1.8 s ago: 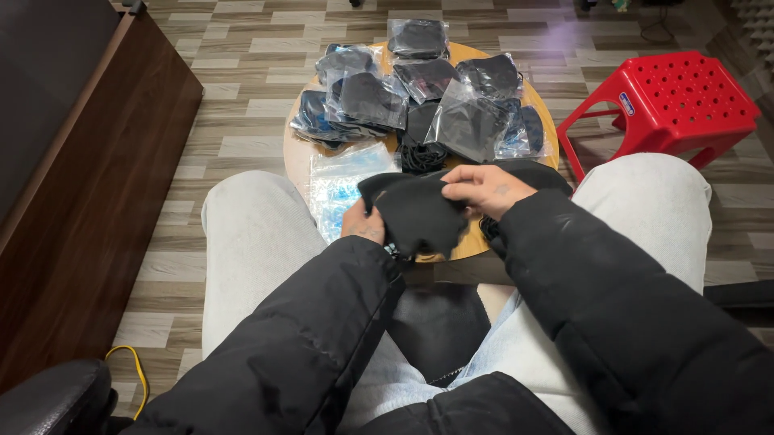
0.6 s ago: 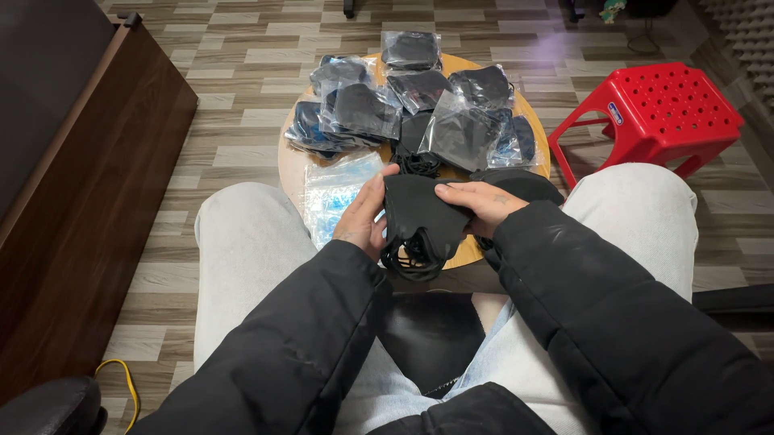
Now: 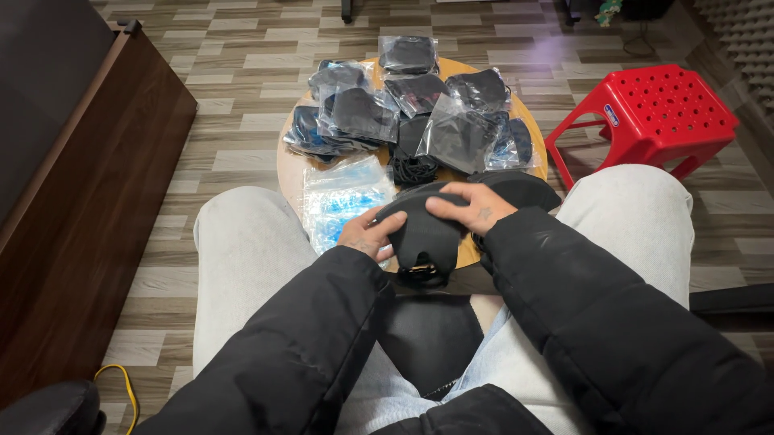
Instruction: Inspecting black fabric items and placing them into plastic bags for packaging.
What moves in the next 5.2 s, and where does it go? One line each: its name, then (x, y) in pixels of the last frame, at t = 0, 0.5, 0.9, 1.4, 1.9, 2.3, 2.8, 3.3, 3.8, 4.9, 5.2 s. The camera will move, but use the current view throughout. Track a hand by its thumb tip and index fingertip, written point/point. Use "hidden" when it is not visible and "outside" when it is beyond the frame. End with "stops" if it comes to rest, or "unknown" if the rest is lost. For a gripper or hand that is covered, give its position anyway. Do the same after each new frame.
stack of black fabric masks: (426, 227) (439, 203) (443, 201) (441, 199) (441, 197) (441, 198) (437, 199) (430, 217) (479, 143) (431, 205) (428, 191)
clear plastic bag: (346, 199) (346, 199) (354, 208) (361, 210) (355, 205) (353, 206) (365, 180) (375, 178) (419, 192) (435, 200) (429, 194)
left hand: (405, 214)/(397, 206) (370, 205)/(360, 205) (355, 226)/(339, 223) (333, 227)/(319, 211) (303, 195)/(306, 200) (323, 203)/(317, 203) (346, 175)/(327, 170) (374, 176)/(371, 174) (412, 197)/(402, 186) (423, 170)/(394, 127) (413, 200)/(402, 189)
right hand: (422, 204)/(428, 206) (434, 191)/(445, 189) (439, 185)/(448, 185) (438, 184)/(448, 185) (437, 183)/(448, 182) (438, 183)/(449, 184) (430, 184)/(459, 182) (431, 207)/(437, 199) (482, 132)/(482, 118) (451, 205)/(447, 200) (453, 195)/(459, 187)

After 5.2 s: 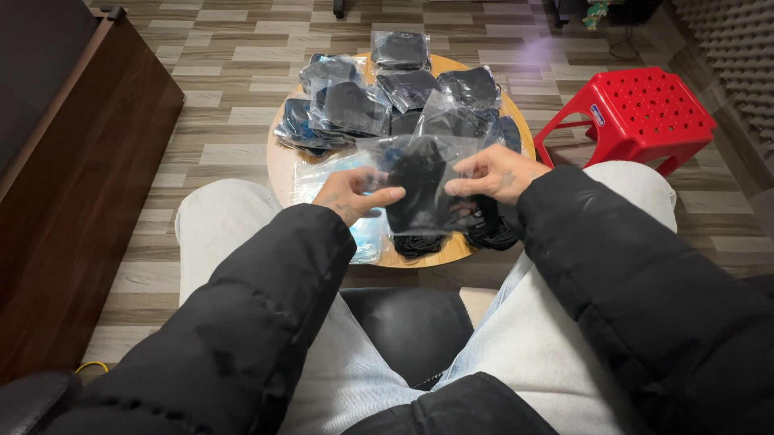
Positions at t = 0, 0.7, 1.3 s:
stack of black fabric masks: (420, 185) (381, 144) (430, 144)
clear plastic bag: (422, 184) (379, 136) (427, 138)
left hand: (405, 193)/(394, 182) (375, 143)/(354, 143) (400, 157)/(394, 163)
right hand: (444, 189)/(449, 182) (469, 150)/(470, 162) (474, 154)/(471, 162)

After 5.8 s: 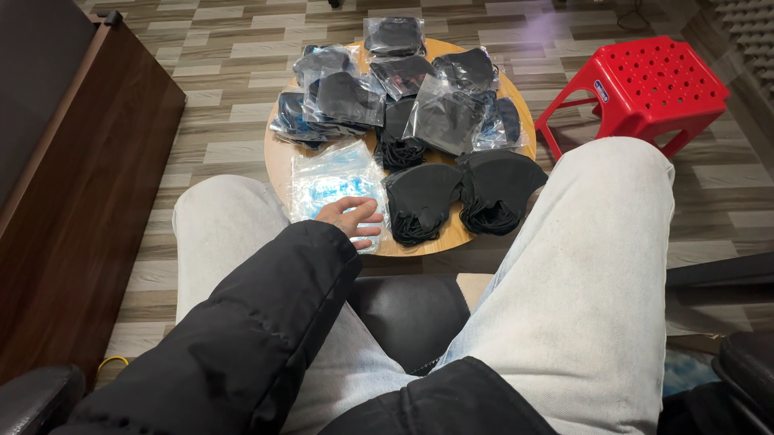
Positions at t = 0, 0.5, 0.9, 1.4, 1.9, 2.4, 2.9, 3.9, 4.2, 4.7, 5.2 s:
bunch of black fabric masks: (499, 181) (499, 181) (499, 181) (499, 181) (499, 181) (496, 186) (508, 172) (393, 219) (396, 219) (393, 219) (391, 212)
left hand: (376, 205)/(371, 204) (375, 206)/(370, 204) (374, 214)/(371, 211) (376, 244)/(356, 227) (379, 227)/(360, 208) (385, 222)/(368, 205) (400, 207)/(385, 192) (392, 204)/(387, 207) (388, 207)/(383, 208) (392, 207)/(385, 208) (383, 194)/(377, 199)

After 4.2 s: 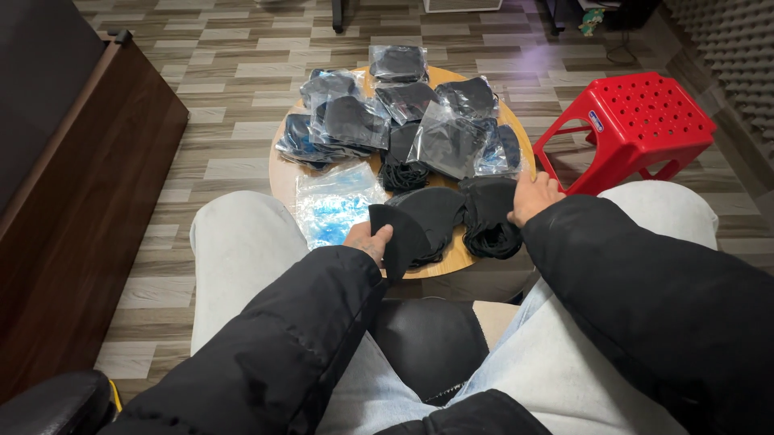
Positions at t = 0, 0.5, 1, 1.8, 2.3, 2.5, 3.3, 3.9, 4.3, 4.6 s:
bunch of black fabric masks: (399, 237) (398, 237) (396, 230) (419, 238) (427, 226) (429, 226) (395, 234) stops
black fabric mask: (491, 203) (496, 204) (500, 205) (427, 234) hidden hidden hidden hidden hidden hidden
left hand: (390, 224)/(384, 226) (394, 224)/(387, 226) (385, 212)/(379, 217) (420, 188)/(404, 217) (384, 186)/(395, 181) (392, 190)/(401, 190) (382, 219)/(376, 230) (387, 223)/(376, 233) stops
right hand: (509, 216)/(525, 181) (524, 188)/(529, 184) (508, 177)/(508, 178) (436, 214)/(441, 207) (438, 200)/(435, 216) (436, 202)/(435, 221) (500, 217)/(510, 196) (517, 196)/(539, 180) (535, 187)/(531, 169) (530, 182)/(535, 175)

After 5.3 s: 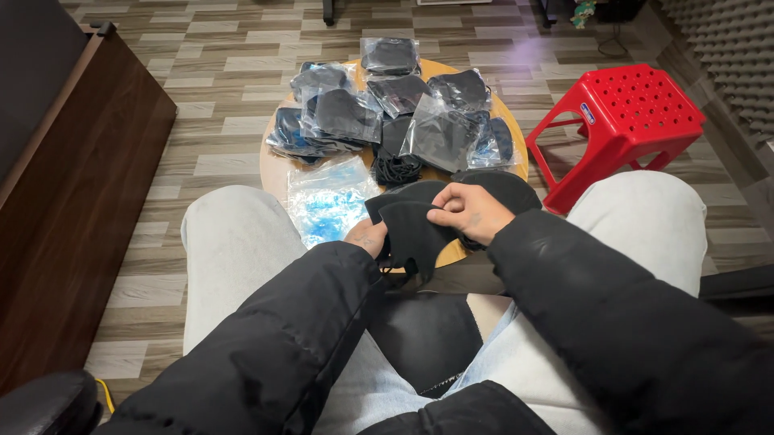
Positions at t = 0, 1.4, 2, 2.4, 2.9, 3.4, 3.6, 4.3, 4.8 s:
bunch of black fabric masks: (405, 233) (418, 221) (385, 225) (399, 236) (398, 234) (396, 229) (412, 228) (417, 228) (422, 222)
black fabric mask: hidden hidden (481, 195) (481, 195) (483, 195) (429, 219) (426, 226) hidden hidden
left hand: (401, 210)/(389, 222) (383, 185)/(390, 180) (372, 207)/(366, 220) (386, 214)/(380, 221) (385, 213)/(381, 220) (405, 204)/(396, 221) (414, 210)/(411, 224) (410, 192)/(400, 216) (383, 183)/(396, 180)
right hand: (428, 216)/(433, 208) (428, 197)/(423, 207) (489, 199)/(494, 185) (502, 204)/(519, 176) (507, 184)/(507, 179) (444, 202)/(442, 194) (438, 211)/(444, 201) (430, 204)/(431, 210) (430, 197)/(426, 211)

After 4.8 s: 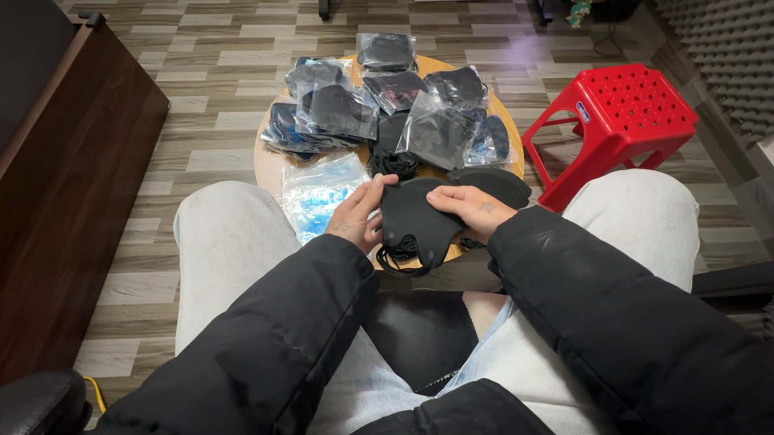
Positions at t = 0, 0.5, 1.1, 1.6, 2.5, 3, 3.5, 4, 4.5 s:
bunch of black fabric masks: (418, 219) (396, 226) (393, 224) (392, 224) (410, 228) (417, 226) (420, 221) (415, 222) (396, 225)
black fabric mask: hidden hidden (484, 192) (481, 197) (419, 226) hidden hidden hidden hidden
left hand: (380, 179)/(393, 177) (381, 204)/(378, 215) (381, 200)/(375, 207) (379, 200)/(376, 208) (404, 200)/(403, 210) (410, 191)/(396, 211) (381, 179)/(398, 178) (406, 204)/(393, 215) (385, 206)/(376, 216)
right hand: (427, 194)/(423, 209) (455, 196)/(459, 200) (489, 210)/(488, 208) (505, 187)/(506, 181) (436, 211)/(440, 208) (434, 199)/(432, 203) (432, 191)/(425, 206) (433, 191)/(435, 206) (487, 203)/(491, 197)

